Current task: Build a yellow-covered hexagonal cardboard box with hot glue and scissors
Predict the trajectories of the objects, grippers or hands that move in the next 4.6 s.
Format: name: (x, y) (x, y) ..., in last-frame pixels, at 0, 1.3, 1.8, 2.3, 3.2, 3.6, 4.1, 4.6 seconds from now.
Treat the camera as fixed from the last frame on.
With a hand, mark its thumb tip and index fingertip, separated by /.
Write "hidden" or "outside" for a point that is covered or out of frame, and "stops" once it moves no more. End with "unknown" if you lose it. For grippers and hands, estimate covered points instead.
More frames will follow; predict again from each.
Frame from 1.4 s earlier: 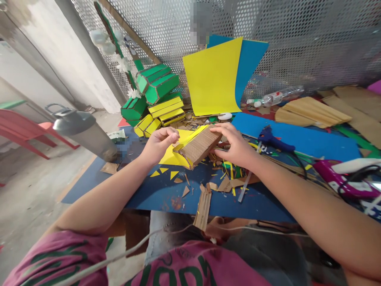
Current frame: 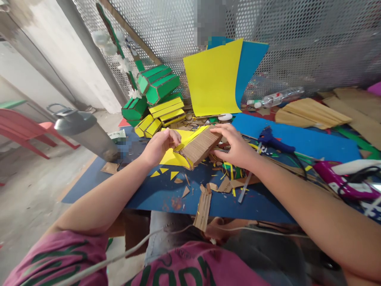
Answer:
left hand: (169, 128)/(176, 145) (177, 133)/(178, 143) (183, 139)/(180, 149) (187, 146)/(185, 151) (189, 162)/(198, 139) (191, 167)/(200, 138) (191, 168)/(201, 142) (192, 172)/(202, 146)
right hand: (212, 151)/(209, 133) (233, 125)/(222, 132) (245, 141)/(213, 126) (219, 157)/(213, 159) (215, 159)/(199, 148) (214, 159)/(198, 149) (214, 157)/(198, 146) (213, 156)/(199, 143)

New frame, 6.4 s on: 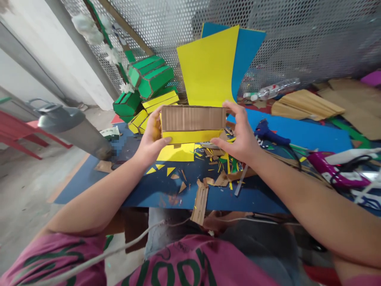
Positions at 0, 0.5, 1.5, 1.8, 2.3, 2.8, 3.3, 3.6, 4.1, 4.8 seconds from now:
yellow-covered hexagonal cardboard box: (193, 125) (195, 122) (205, 117) (207, 116) (202, 118) (201, 120) (195, 126) (186, 125) (185, 126) (216, 118)
left hand: (172, 142)/(167, 108) (162, 126)/(174, 115) (143, 114)/(175, 113) (136, 112)/(175, 113) (154, 125)/(177, 115) (158, 127)/(177, 117) (166, 127)/(175, 118) (159, 127)/(170, 118) (161, 127)/(170, 117) (147, 115)/(186, 133)

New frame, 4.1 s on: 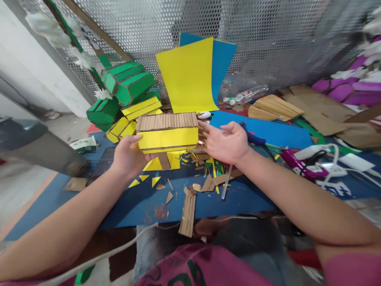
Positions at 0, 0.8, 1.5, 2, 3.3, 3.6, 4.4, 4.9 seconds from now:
yellow-covered hexagonal cardboard box: (168, 133) (198, 123) (198, 133) (197, 134) (195, 138) (192, 133) (186, 136) (182, 134)
left hand: (141, 136)/(151, 124) (123, 124)/(169, 140) (149, 138)/(157, 152) (142, 129)/(133, 163) (175, 161)/(168, 170) (165, 151)/(163, 152) (157, 147)/(155, 133) (155, 120)/(153, 114)
right hand: (223, 125)/(196, 123) (219, 115)/(209, 118) (215, 118)/(205, 121) (213, 118)/(204, 121) (209, 122)/(204, 121) (208, 121)/(205, 123) (203, 125)/(203, 125) (196, 139)/(198, 125)

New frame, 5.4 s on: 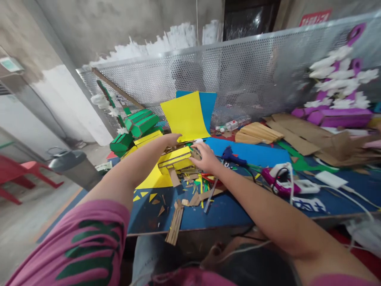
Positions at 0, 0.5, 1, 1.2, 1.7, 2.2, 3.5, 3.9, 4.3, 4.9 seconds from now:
yellow-covered hexagonal cardboard box: (177, 157) (177, 158) (177, 160) (176, 161) (177, 162) (174, 157) hidden (171, 166) (162, 161) (183, 167)
small yellow foam sheet: (155, 178) (155, 178) (155, 178) (152, 177) (133, 147) (141, 146) (160, 166) (183, 145) (179, 148) (179, 145)
left hand: (180, 144)/(182, 138) (181, 144)/(180, 142) (159, 148)/(158, 147) (157, 169)/(153, 158) (125, 138)/(126, 136) (142, 142)/(146, 144) (160, 150)/(163, 148) (159, 160)/(163, 154) (167, 173)/(166, 149) (173, 179)/(172, 147)
right hand: (191, 158)/(191, 148) (192, 157)/(191, 148) (187, 167)/(187, 146) (189, 166)/(188, 148) (192, 167)/(187, 149) (187, 165)/(186, 147) (186, 159)/(191, 145) (203, 140)/(206, 139) (199, 142)/(202, 137) (197, 141)/(202, 139)

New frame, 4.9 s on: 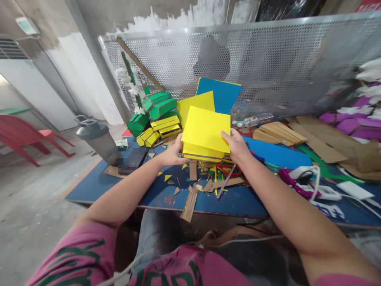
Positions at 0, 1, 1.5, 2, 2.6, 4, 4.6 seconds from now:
small yellow foam sheet: (207, 130) (208, 125) (205, 120) (204, 120) (203, 120) (203, 117) (203, 117)
left hand: (190, 164)/(192, 133) (187, 142)/(188, 133) (185, 142)/(183, 129) (183, 144)/(184, 131) (181, 139)/(182, 130) (180, 137)/(182, 127) (182, 141)/(182, 127)
right hand: (220, 131)/(223, 129) (223, 129)/(224, 126) (218, 137)/(220, 123) (217, 137)/(219, 124) (220, 134)/(220, 124) (219, 135)/(222, 120) (219, 136)/(222, 121)

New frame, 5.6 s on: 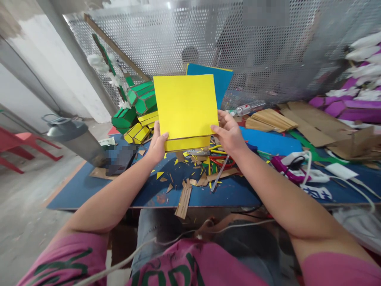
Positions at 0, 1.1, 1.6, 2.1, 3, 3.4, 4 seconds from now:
yellow-covered hexagonal cardboard box: (188, 143) (188, 145) (187, 143) (184, 140) (183, 138) (178, 134) (177, 133)
small yellow foam sheet: (186, 106) (186, 106) (185, 106) (181, 102) (178, 100) (170, 98) (167, 95)
scissors with red and yellow handles: (218, 156) (218, 156) (218, 156) (218, 156) (214, 157) (226, 151) (226, 149)
left hand: (167, 134)/(166, 121) (167, 135)/(166, 122) (166, 134)/(167, 121) (165, 132)/(163, 118) (163, 131)/(162, 118) (159, 128)/(158, 115) (157, 129)/(155, 115)

